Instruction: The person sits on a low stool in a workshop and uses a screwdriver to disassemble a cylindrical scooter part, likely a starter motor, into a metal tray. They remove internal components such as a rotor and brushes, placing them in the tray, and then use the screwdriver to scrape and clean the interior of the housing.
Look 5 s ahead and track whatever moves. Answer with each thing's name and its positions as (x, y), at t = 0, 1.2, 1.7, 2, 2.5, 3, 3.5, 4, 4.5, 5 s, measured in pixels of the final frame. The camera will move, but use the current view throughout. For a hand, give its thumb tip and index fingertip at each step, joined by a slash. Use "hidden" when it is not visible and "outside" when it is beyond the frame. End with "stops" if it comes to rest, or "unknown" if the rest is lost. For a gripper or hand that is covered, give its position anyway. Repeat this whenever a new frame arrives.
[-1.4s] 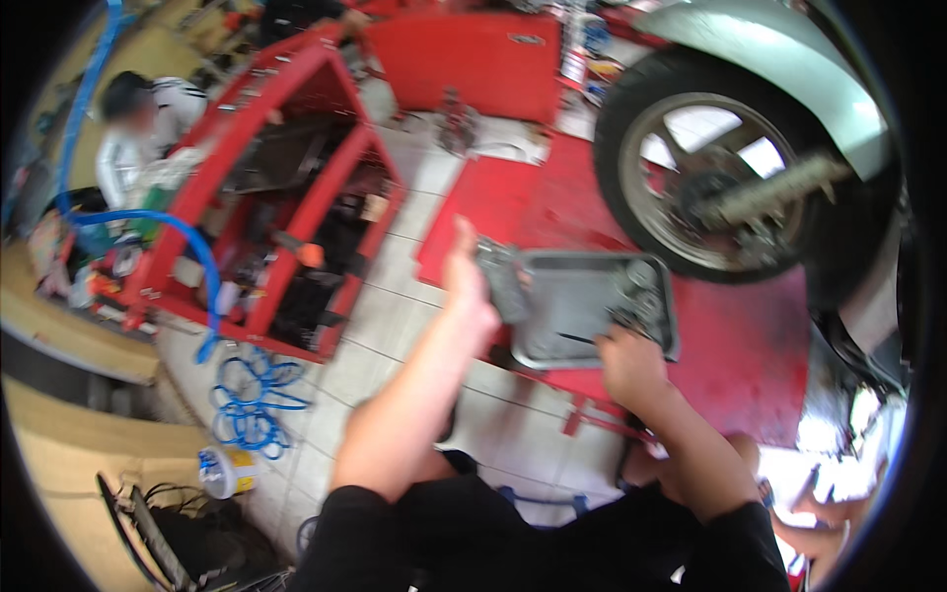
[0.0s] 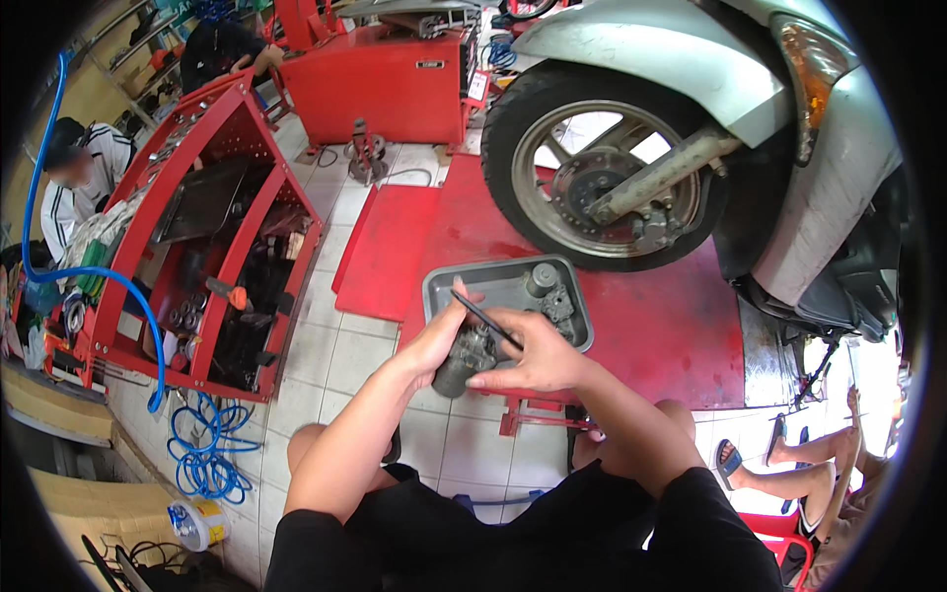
long dark screwdriver shaft: (487, 318) (657, 257) (489, 295) (469, 292) (476, 290) (518, 331) (514, 364) (539, 353) (534, 333) (537, 342)
cylindrical metal motor housing: (453, 376) (466, 341) (368, 270) (357, 268) (374, 271) (456, 327) (490, 344) (497, 351) (486, 335) (503, 347)
grey motor end cap with brushes: (476, 348) (611, 265) (479, 318) (457, 315) stops
motor rotor with shaft: hidden (471, 333) (363, 258) (349, 260) (365, 262) (466, 326) (502, 344) (511, 351) (508, 335) (530, 346)
left hand: (455, 277)/(485, 296) (487, 358)/(474, 337) (407, 269)/(388, 265) (397, 266)/(378, 264) (410, 274)/(393, 267) (462, 337)/(458, 315) (493, 343)/(491, 322) (498, 358)/(497, 334) (488, 347)/(483, 328) (504, 357)/(503, 336)
right hand: (473, 384)/(465, 317) (587, 316)/(606, 229) (475, 342)/(489, 296) (462, 336)/(465, 286) (468, 327)/(472, 280) (484, 354)/(502, 339) (505, 345)/(530, 360) (522, 354)/(541, 364) (501, 350)/(527, 356) (512, 334)/(534, 353)

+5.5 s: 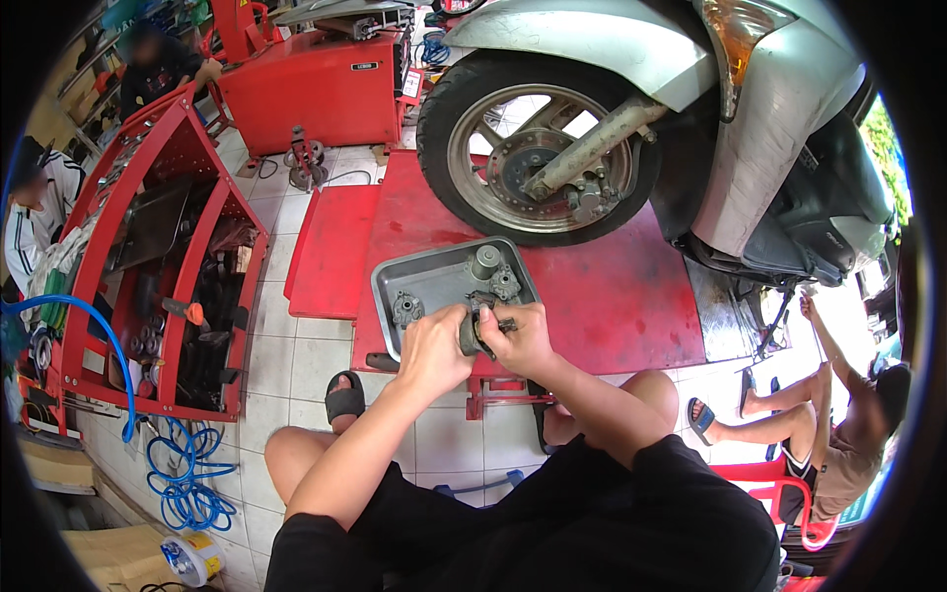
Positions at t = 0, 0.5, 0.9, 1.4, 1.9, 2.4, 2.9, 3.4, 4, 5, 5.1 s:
long dark screwdriver shaft: (503, 326) (640, 264) (503, 270) (447, 280) (466, 274) (464, 272) (461, 281) (546, 306) (556, 295) (547, 293) (539, 296)
cylindrical metal motor housing: (466, 333) (402, 329) (344, 274) (329, 267) (329, 268) (336, 266) (337, 269) (385, 287) (418, 298) hidden hidden
motor rotor with shaft: (541, 287) (608, 248) (471, 300) (426, 270) (424, 272) (425, 271) (403, 277) stops
left hand: (467, 343)/(461, 329) (412, 352)/(412, 329) (365, 286)/(354, 274) (350, 282)/(342, 268) (348, 283)/(340, 270) (355, 279)/(347, 267) (354, 281)/(347, 268) (405, 305)/(399, 292) (433, 309)/(411, 282) (422, 317)/(431, 295) (426, 318)/(442, 288)
right hand: (477, 313)/(497, 334) (647, 225)/(634, 261) (482, 269)/(496, 290) (419, 260)/(431, 280) (442, 267)/(456, 275) (447, 271)/(455, 271) (438, 270)/(440, 269) (536, 299)/(525, 316) (559, 305)/(550, 315) (548, 305)/(546, 311) (543, 306)/(541, 310)

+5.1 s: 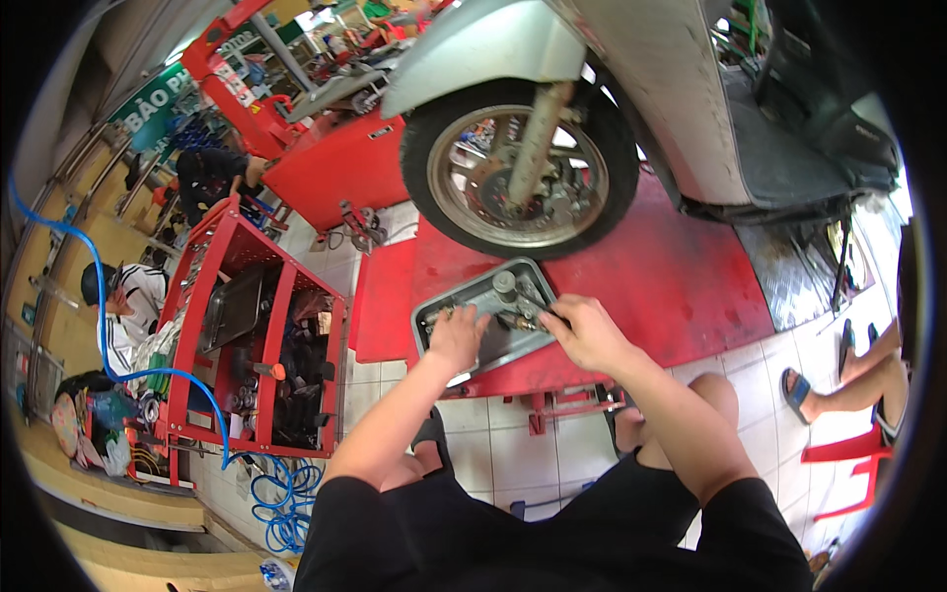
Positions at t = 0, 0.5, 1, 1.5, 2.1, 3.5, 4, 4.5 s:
long dark screwdriver shaft: (543, 308) (545, 387) (537, 422) (524, 426) (526, 424) (498, 369) (497, 346) (497, 366)
left hand: (470, 346)/(481, 316) (497, 446)/(492, 423) (494, 455)/(492, 438) stops
right hand: (546, 317)/(551, 321) (541, 402)/(562, 399) (535, 430)/(542, 423) (527, 425)/(532, 420) (529, 422)/(530, 419) (508, 384)/(506, 394) (506, 380)/(515, 391) (504, 398)/(516, 402)

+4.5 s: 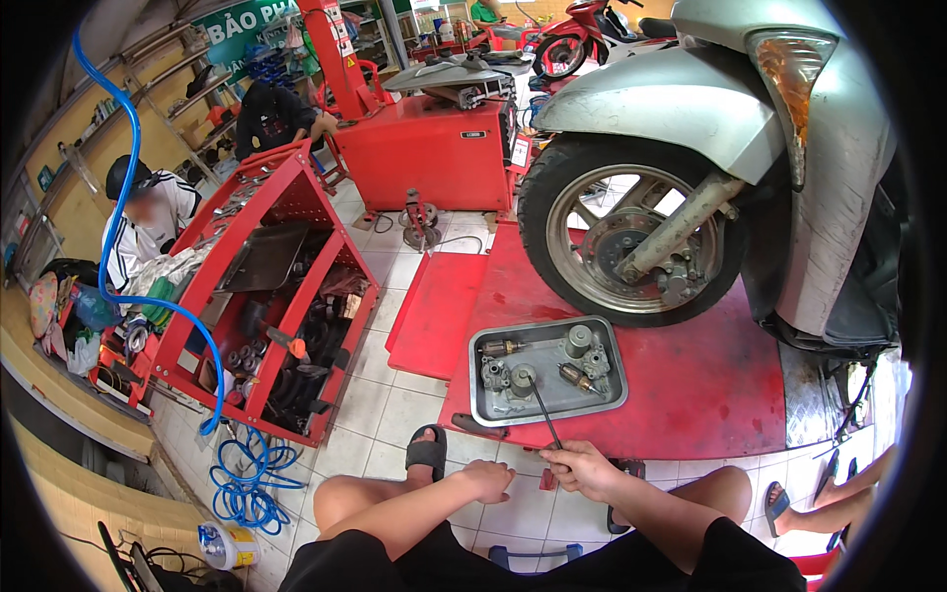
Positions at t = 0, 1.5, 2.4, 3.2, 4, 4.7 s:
long dark screwdriver shaft: (547, 419) (560, 395) (515, 447) (503, 465) (544, 416) (559, 368)
right hand: (545, 453)/(556, 460) (567, 429)/(554, 446) (537, 468)/(538, 463) (534, 479)/(533, 468) (553, 443)/(544, 448) (560, 406)/(544, 413)

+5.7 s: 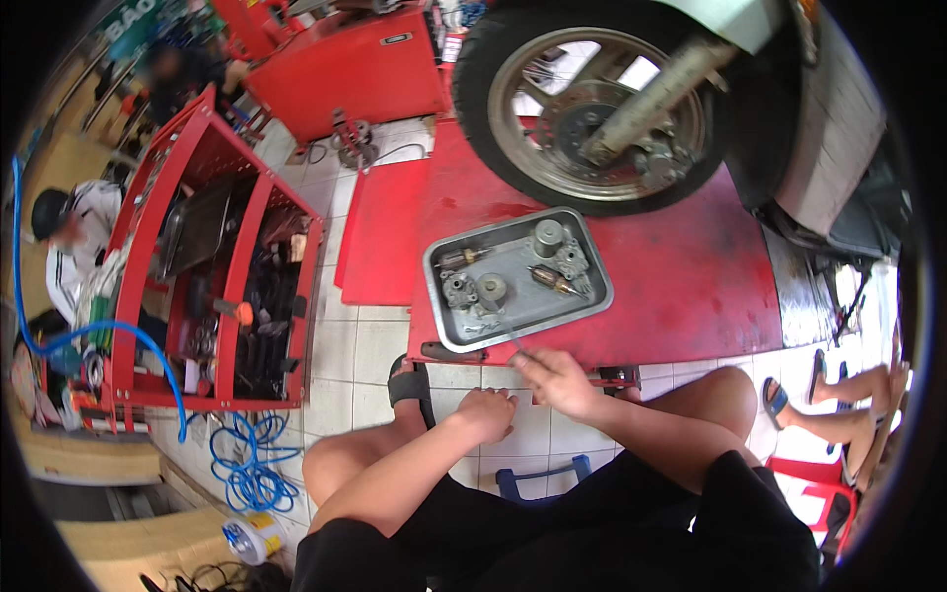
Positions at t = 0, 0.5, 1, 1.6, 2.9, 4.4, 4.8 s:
long dark screwdriver shaft: (518, 346) (536, 292) (514, 304) (515, 299) (543, 295) (587, 282) (583, 287)
left hand: (508, 432)/(506, 405) (522, 420)/(524, 392) (514, 418)/(513, 394) (518, 414)/(519, 394) (511, 419)/(506, 393) stops
right hand: (519, 363)/(515, 370) (536, 333)/(542, 347) (517, 351)/(522, 364) (518, 351)/(523, 356) (527, 335)/(533, 343) (572, 300)/(583, 284) (565, 305)/(577, 289)

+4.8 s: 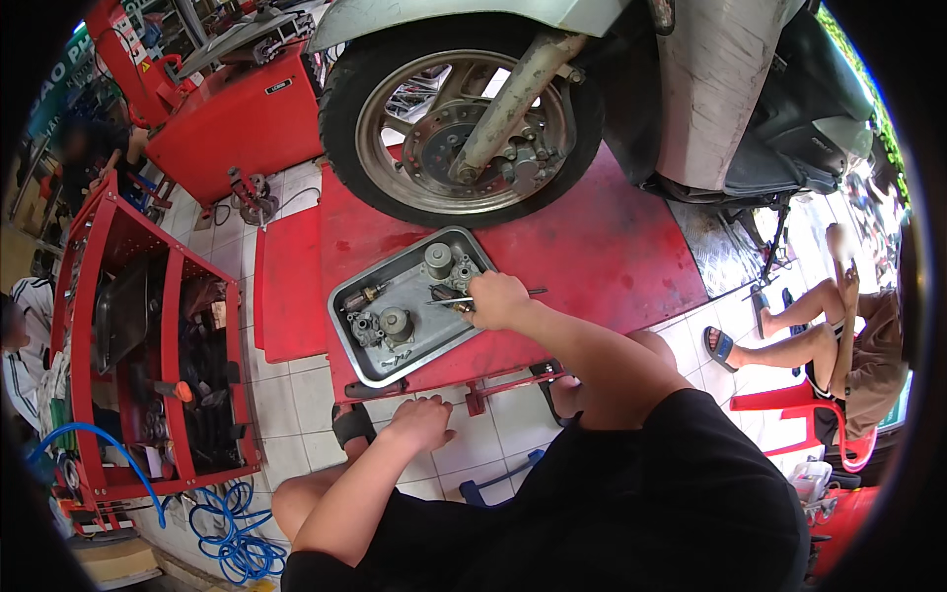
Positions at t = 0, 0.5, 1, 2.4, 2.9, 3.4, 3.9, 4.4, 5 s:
long dark screwdriver shaft: (487, 296) (488, 297) (490, 298) (436, 288) (449, 335) (454, 334) (399, 296) (363, 295) (402, 298)
left hand: (453, 436)/(445, 413) (452, 435)/(443, 412) (452, 437)/(444, 413) (420, 350)/(423, 336) (408, 374)/(398, 360) (407, 359)/(405, 350) (320, 315)/(347, 297) (283, 324)/(319, 305) (273, 331)/(322, 292)
right hand: (473, 317)/(482, 299) (467, 313)/(483, 296) (475, 316)/(485, 300) (446, 305)/(444, 290) (458, 346)/(458, 331) (462, 350)/(463, 332) (407, 317)/(414, 299) (363, 337)/(386, 297) (367, 330)/(394, 287)

